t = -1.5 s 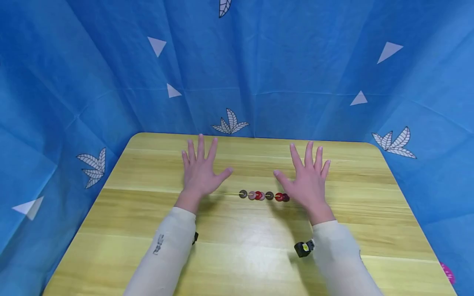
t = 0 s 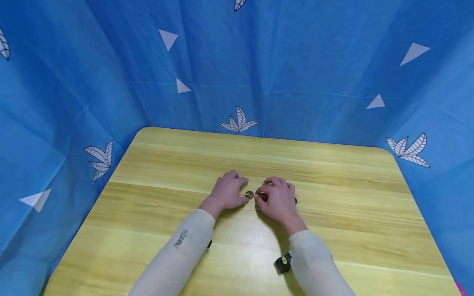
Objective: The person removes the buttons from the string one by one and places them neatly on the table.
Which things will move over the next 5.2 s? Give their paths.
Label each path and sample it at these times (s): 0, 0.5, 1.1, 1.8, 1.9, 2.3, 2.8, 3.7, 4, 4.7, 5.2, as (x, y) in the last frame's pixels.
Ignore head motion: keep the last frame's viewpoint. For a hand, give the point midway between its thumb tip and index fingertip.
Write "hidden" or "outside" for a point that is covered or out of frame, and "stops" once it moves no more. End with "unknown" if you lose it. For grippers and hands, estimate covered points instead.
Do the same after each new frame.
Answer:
dark grey-brown button: (250, 195) (249, 194) (250, 192) (250, 189) (250, 189) (249, 189) (249, 188) (247, 186) (246, 186) (241, 185) (236, 184)
left hand: (250, 189) (252, 195) (251, 193) (251, 190) (251, 189) (251, 189) (250, 189) (249, 187) (248, 187) (243, 186) (239, 185)

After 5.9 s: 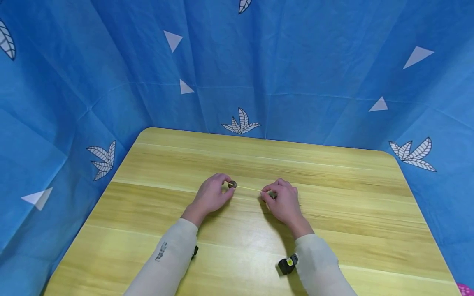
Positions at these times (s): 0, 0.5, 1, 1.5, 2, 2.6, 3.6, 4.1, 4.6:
dark grey-brown button: (233, 184) (227, 184) (226, 184) (220, 185) (212, 188) (206, 186) stops
left hand: (235, 185) (229, 185) (228, 185) (223, 186) (215, 188) (209, 187) (219, 184) (243, 187) (254, 194)

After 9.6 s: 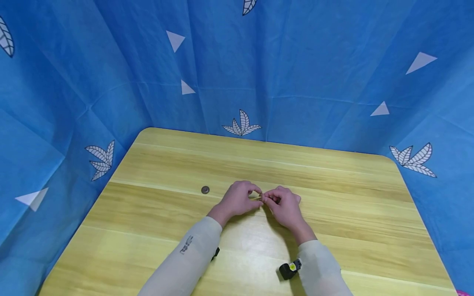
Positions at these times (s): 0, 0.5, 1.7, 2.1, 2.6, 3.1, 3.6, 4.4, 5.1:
pink button: (262, 197) (256, 195) (241, 191) (236, 191) (229, 188) (223, 188) (215, 187) (194, 189) (195, 190)
left hand: (264, 198) (259, 197) (245, 194) (239, 193) (233, 192) (227, 191) (219, 190) (198, 190) (199, 190)

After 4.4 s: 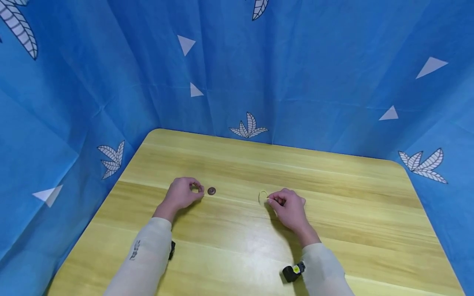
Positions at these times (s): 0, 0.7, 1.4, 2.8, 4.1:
left hand: (205, 191) (206, 191) (206, 190) (268, 201) (271, 198)

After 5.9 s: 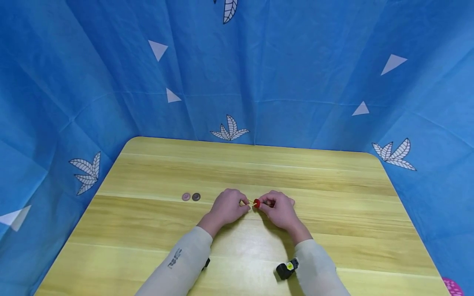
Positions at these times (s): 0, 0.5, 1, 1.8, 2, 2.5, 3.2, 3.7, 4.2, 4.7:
red button: (256, 204) (255, 203) (255, 204) (252, 203) (250, 201) (245, 199) (234, 197) (227, 195) (220, 195) (216, 194)
left hand: (251, 206) (257, 204) (258, 204) (255, 205) (253, 204) (248, 201) (238, 199) (231, 197) (225, 197) (220, 196)

